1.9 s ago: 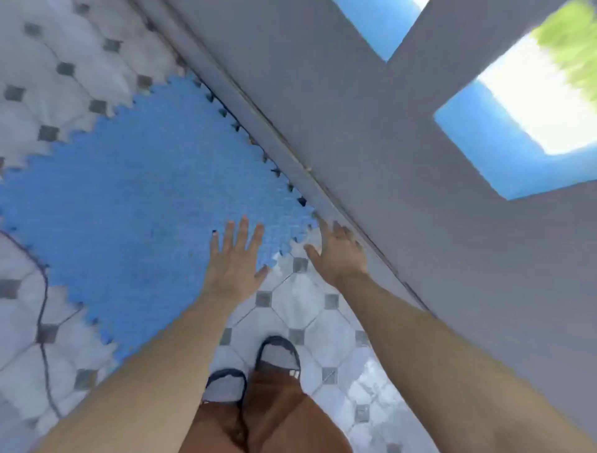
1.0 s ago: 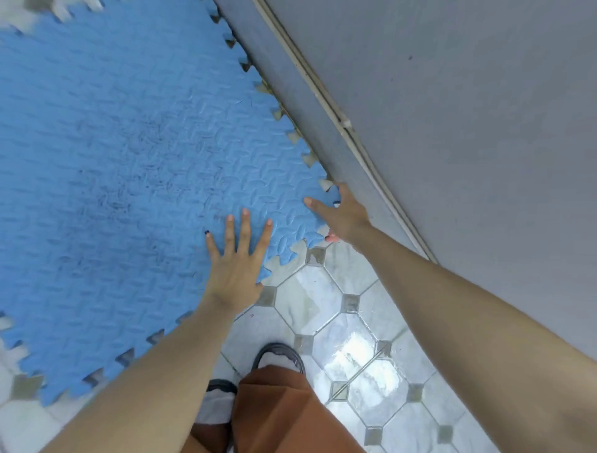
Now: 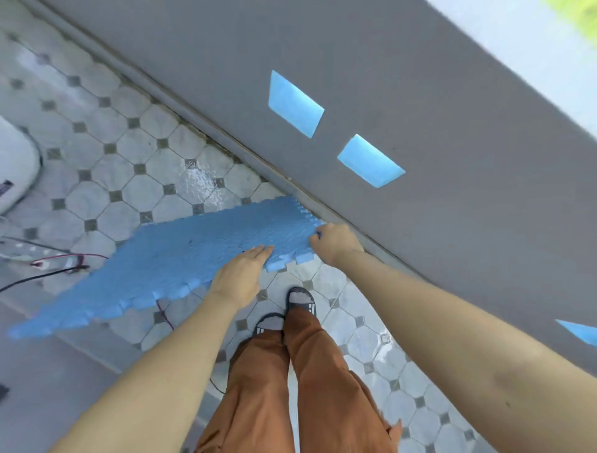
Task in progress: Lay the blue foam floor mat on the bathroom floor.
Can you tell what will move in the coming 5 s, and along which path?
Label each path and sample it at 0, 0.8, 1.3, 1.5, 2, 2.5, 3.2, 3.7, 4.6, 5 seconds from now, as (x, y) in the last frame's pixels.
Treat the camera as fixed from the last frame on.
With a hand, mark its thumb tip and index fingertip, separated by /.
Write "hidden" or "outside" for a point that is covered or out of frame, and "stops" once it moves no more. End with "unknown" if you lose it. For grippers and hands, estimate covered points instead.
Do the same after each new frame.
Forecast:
blue foam floor mat: (191, 254) (412, 303) (508, 423) outside (481, 439) (443, 404) (439, 394) (452, 406) stops
left hand: (246, 273)/(270, 239) (457, 378)/(502, 393) outside outside outside (377, 405)/(402, 433) (414, 362)/(437, 374) outside outside outside
right hand: (322, 235)/(321, 244) (522, 432)/(514, 443) outside outside outside outside (370, 436)/(395, 435) outside unknown

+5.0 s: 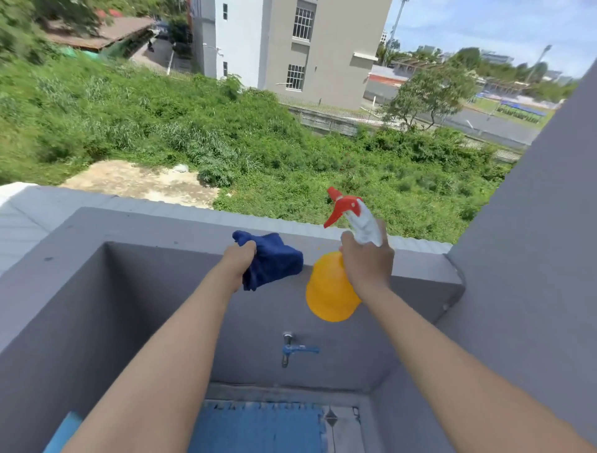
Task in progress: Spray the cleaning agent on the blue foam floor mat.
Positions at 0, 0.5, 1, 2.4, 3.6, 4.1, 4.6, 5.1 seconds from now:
dark blue rag: (269, 259) outside outside outside outside outside outside outside
orange spray bottle: (338, 276) outside outside outside outside outside outside outside
left hand: (249, 253)/(257, 256) (180, 451)/outside outside outside outside outside outside outside
right hand: (349, 235)/(356, 232) outside/(271, 451) outside outside outside outside outside outside

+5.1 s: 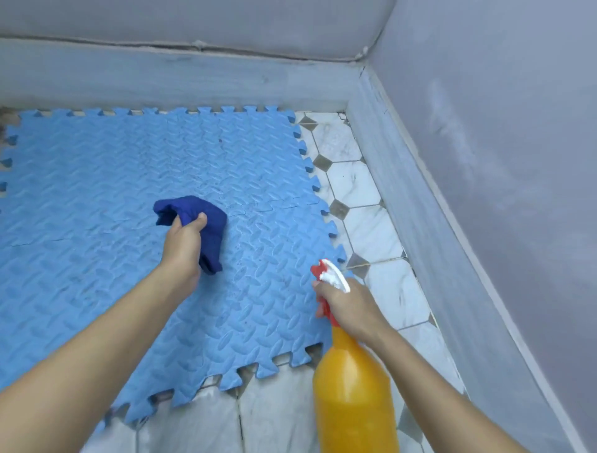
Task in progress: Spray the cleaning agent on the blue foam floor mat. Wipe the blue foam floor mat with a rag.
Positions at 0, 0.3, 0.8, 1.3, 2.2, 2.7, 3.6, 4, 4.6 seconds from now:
dark blue rag: (199, 227) (213, 208) (289, 223) (278, 223) (139, 238) (124, 237) (121, 218) (83, 148) (98, 135)
orange spray bottle: (352, 388) (373, 412) (427, 326) (407, 276) (414, 279) stops
left hand: (200, 215)/(203, 210) (208, 190)/(212, 189) (289, 202)/(287, 196) (281, 204)/(280, 200) (104, 235)/(90, 227) (151, 244)/(152, 220) (168, 234)/(170, 205) (116, 136)/(88, 120) (122, 130)/(107, 108)
right hand: (315, 282)/(319, 308) (339, 322)/(347, 343) (486, 281)/(476, 281) (447, 249)/(484, 228) (244, 246)/(254, 217) (237, 241)/(251, 219) (239, 159)/(248, 146) (285, 153)/(285, 145) (281, 152)/(287, 147)

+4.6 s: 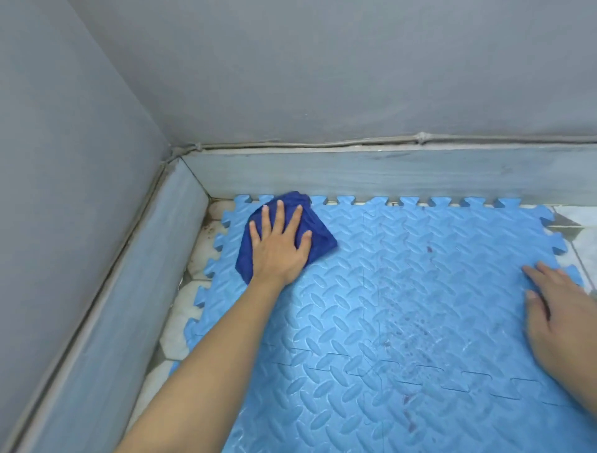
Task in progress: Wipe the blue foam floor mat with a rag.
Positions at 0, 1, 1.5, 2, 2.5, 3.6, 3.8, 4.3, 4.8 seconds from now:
dark blue rag: (284, 236) (352, 247) (474, 228) (380, 419) (287, 390) outside outside (468, 347) (487, 338)
left hand: (308, 232)/(296, 206) (394, 253)/(388, 224) (523, 234)/(523, 207) outside/(433, 430) (326, 424)/(325, 364) outside outside (530, 398)/(540, 337) (566, 401)/(579, 360)
right hand: (529, 291)/(527, 271) (564, 303)/(565, 273) (570, 305)/(571, 271) (565, 305)/(575, 269) (430, 376)/(429, 335) outside/(587, 432) outside outside outside

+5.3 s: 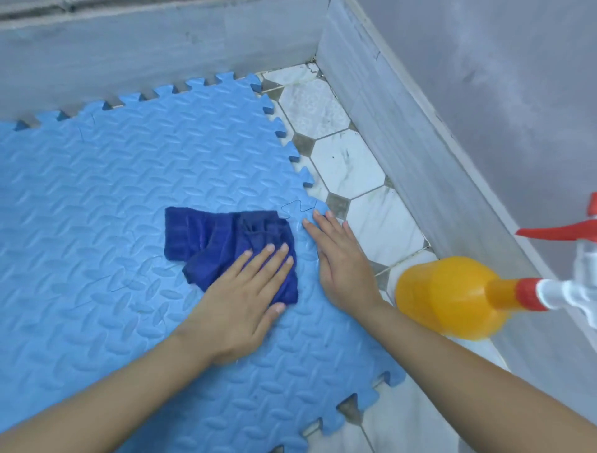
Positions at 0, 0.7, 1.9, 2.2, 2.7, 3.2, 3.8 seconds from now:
dark blue rag: (235, 252) (244, 274) (259, 238) (285, 333) outside outside (136, 359)
left hand: (281, 303)/(284, 260) (290, 272)/(271, 225) (298, 274)/(305, 248) (297, 401)/(334, 379) outside/(2, 426) outside/(70, 409) (181, 381)/(193, 333)
right hand: (326, 246)/(307, 221) (368, 299)/(359, 265) (369, 296)/(360, 267) (361, 301)/(338, 255) (322, 294)/(302, 262) (224, 329)/(209, 297) (222, 250)/(212, 222)

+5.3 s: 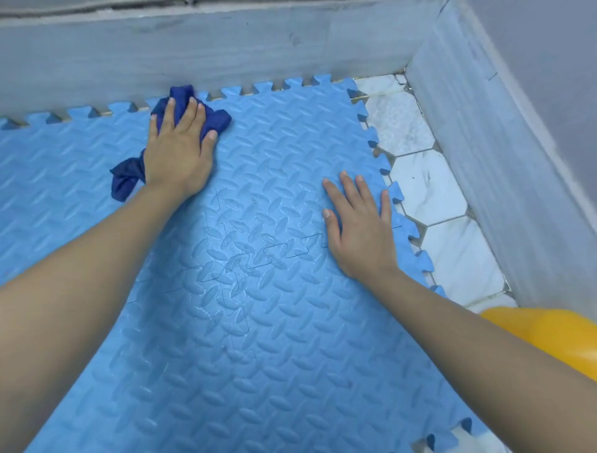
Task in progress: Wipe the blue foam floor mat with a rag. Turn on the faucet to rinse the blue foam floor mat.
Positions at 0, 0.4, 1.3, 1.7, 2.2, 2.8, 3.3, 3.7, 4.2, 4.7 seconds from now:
dark blue rag: (173, 135) (194, 202) (162, 189) (362, 239) outside (425, 350) (406, 357) (406, 357) hidden hidden
left hand: (211, 131)/(196, 105) (231, 214)/(226, 181) (168, 199)/(190, 175) (341, 256)/(376, 243) (543, 444)/outside (440, 408)/(423, 331) (436, 371)/(428, 300) (161, 112)/(176, 65) unknown
right hand: (331, 209)/(330, 181) (330, 208)/(330, 180) (357, 236)/(366, 194) (449, 372)/(457, 318) outside outside outside/(572, 412) (403, 136)/(393, 65) unknown

